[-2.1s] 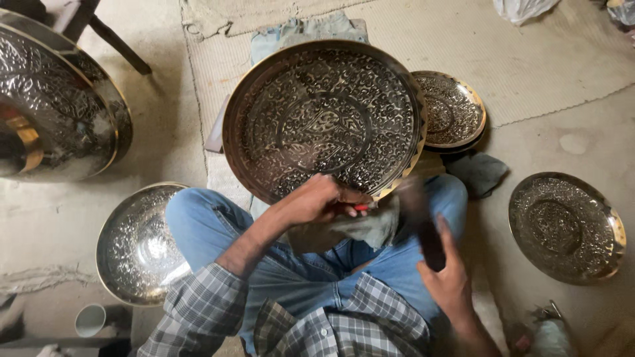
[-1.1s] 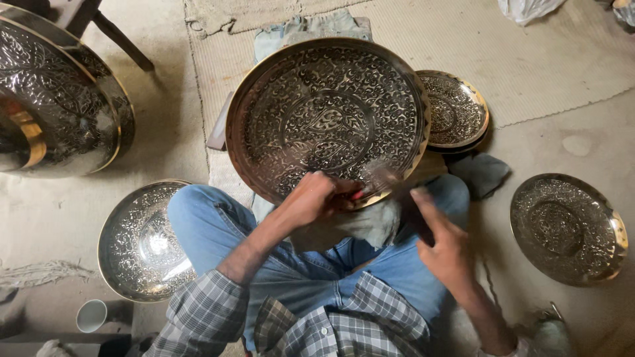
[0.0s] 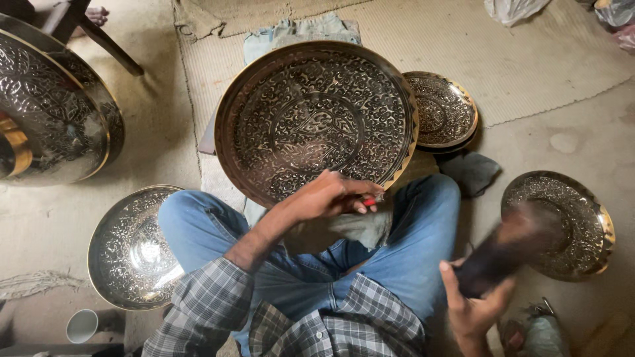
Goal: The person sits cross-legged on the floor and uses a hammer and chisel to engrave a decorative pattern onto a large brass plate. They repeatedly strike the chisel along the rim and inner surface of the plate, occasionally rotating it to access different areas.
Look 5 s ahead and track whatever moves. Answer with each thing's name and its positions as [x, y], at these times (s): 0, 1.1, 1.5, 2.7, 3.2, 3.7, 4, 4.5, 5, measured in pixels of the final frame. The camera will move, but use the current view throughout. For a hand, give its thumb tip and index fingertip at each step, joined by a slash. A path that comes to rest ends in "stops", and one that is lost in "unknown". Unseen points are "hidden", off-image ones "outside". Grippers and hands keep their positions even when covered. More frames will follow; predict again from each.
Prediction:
small red-handled chisel: [369, 202] [366, 209] [365, 205] [357, 191] [378, 199] [376, 202] [375, 202] [374, 203] [373, 198]
dark wooden mallet stick: [501, 253] [424, 230] [425, 219] [415, 197] [453, 220] [484, 234] [423, 221] [427, 218] [449, 202]
left hand: [358, 205]/[381, 189] [349, 212]/[379, 201] [343, 212]/[377, 192] [343, 201]/[360, 181] [362, 204]/[388, 185] [362, 204]/[387, 189] [355, 206]/[385, 191] [352, 206]/[385, 190] [359, 205]/[383, 185]
right hand: [446, 263]/[492, 250] [432, 261]/[448, 228] [430, 257]/[448, 213] [428, 238]/[427, 188] [434, 250]/[465, 220] [453, 252]/[486, 231] [441, 255]/[452, 220] [442, 252]/[459, 209] [443, 243]/[460, 193]

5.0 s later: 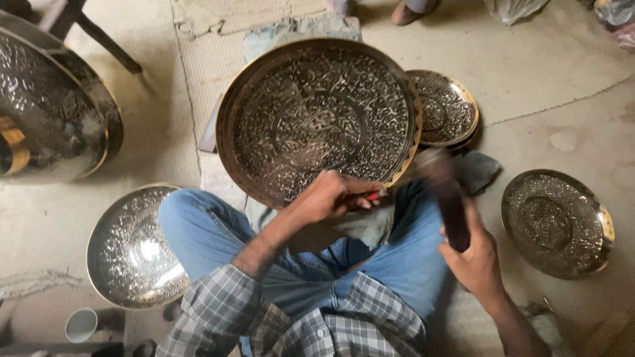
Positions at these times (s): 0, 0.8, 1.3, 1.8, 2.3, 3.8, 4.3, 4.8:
small red-handled chisel: [373, 196] [363, 187] [364, 181] [386, 190] [382, 199] [383, 195] [381, 190] [373, 184]
dark wooden mallet stick: [449, 200] [413, 182] [417, 191] [450, 214] [459, 215] [464, 196] [430, 196] [439, 173]
left hand: [359, 204]/[383, 183] [359, 196]/[367, 175] [363, 193]/[367, 170] [376, 200]/[396, 175] [370, 202]/[393, 187] [371, 201]/[392, 181] [374, 199]/[387, 176] [372, 193]/[378, 172]
right hand: [443, 242]/[460, 191] [439, 216]/[433, 164] [438, 226]/[435, 177] [466, 248]/[474, 205] [463, 244]/[480, 211] [459, 235]/[468, 188] [459, 226]/[461, 176] [451, 208]/[455, 155]

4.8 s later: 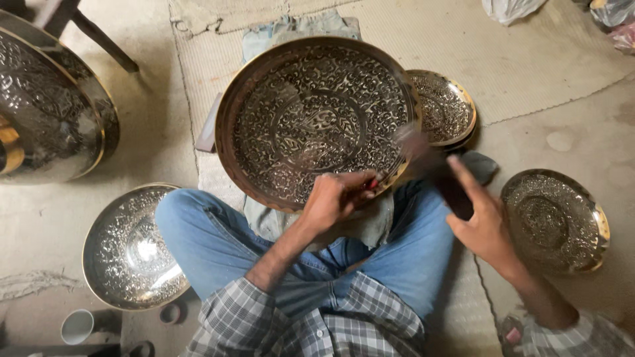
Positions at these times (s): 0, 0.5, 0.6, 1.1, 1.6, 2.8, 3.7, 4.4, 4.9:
small red-handled chisel: [372, 183] [368, 182] [363, 179] [365, 180] [223, 218] [231, 171] [313, 170] [360, 207] [357, 214]
dark wooden mallet stick: [438, 173] [453, 155] [455, 151] [409, 177] [450, 245] [449, 258] [449, 258] [508, 215] [412, 233]
left hand: [370, 193]/[377, 171] [357, 195]/[367, 172] [358, 192]/[362, 168] [357, 191]/[361, 171] [241, 229]/[232, 216] [245, 184]/[230, 172] [297, 183]/[312, 170] [342, 202]/[374, 197] [341, 214]/[372, 206]
right hand: [449, 207]/[454, 154] [446, 202]/[464, 142] [451, 195]/[483, 136] [447, 210]/[437, 157] [442, 258]/[450, 234] [421, 138]/[428, 147] [469, 228]/[458, 200] [460, 245]/[499, 210] [426, 260]/[436, 237]

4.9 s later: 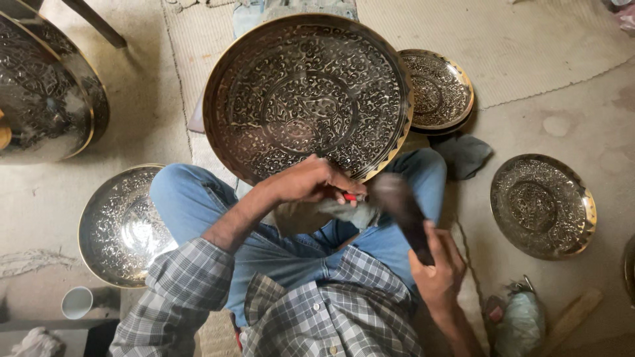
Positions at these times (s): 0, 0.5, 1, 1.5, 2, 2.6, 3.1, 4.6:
small red-handled chisel: [350, 197] [349, 196] [349, 195] [348, 191] [347, 187] [345, 181] [342, 178] [359, 193]
dark wooden mallet stick: [405, 216] [400, 214] [414, 218] [413, 209] [396, 204] [399, 197] [394, 190] [403, 208]
left hand: [335, 197]/[365, 190] [331, 194]/[363, 189] [327, 195]/[363, 187] [329, 196]/[360, 181] [329, 196]/[359, 176] [326, 190]/[352, 167] [323, 185]/[349, 164] [339, 193]/[373, 184]
right hand: [417, 242]/[427, 220] [417, 244]/[422, 222] [414, 243]/[429, 215] [408, 242]/[430, 207] [414, 239]/[420, 198] [414, 229]/[426, 180] [415, 226]/[417, 177] [426, 238]/[433, 206]

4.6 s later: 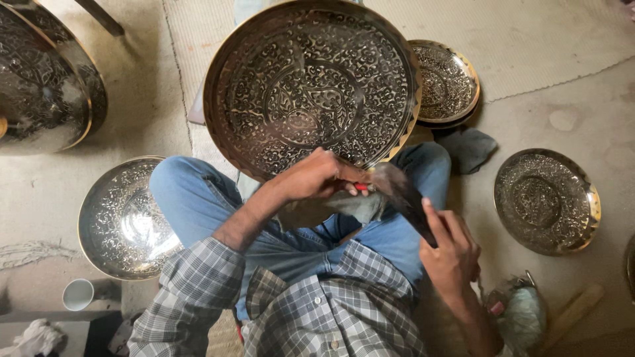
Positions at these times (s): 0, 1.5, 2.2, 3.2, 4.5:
small red-handled chisel: [361, 186] [356, 173] [352, 169] [374, 170] [371, 180]
dark wooden mallet stick: [405, 202] [407, 184] [399, 175] [490, 200] [448, 190]
left hand: [341, 186]/[375, 177] [332, 183]/[364, 155] [330, 181]/[356, 153] [363, 179]/[384, 157] [354, 186]/[383, 170]
right hand: [428, 232]/[436, 200] [425, 215]/[440, 165] [427, 206]/[428, 159] [454, 223]/[498, 193] [434, 222]/[455, 185]

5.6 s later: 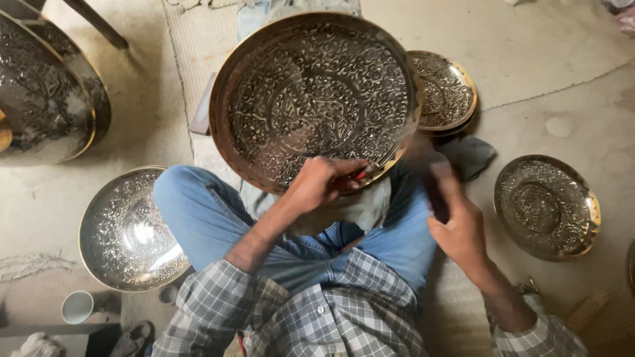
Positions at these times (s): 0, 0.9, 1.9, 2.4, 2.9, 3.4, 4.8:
small red-handled chisel: [360, 175] [362, 165] [375, 184] [376, 184] [374, 181] [371, 175] [316, 166]
dark wooden mallet stick: [429, 177] [444, 181] [451, 201] [434, 203] [432, 196] [456, 169] [459, 171]
left hand: [345, 184]/[365, 161] [360, 175]/[366, 151] [365, 189]/[385, 173] [369, 192]/[386, 176] [366, 188]/[383, 168] [365, 186]/[379, 161] [319, 175]/[315, 149]
right hand: [431, 211]/[448, 163] [422, 215]/[446, 178] [440, 237]/[463, 199] [447, 232]/[468, 193] [447, 228]/[458, 185] [444, 219]/[456, 165] [431, 209]/[456, 174]

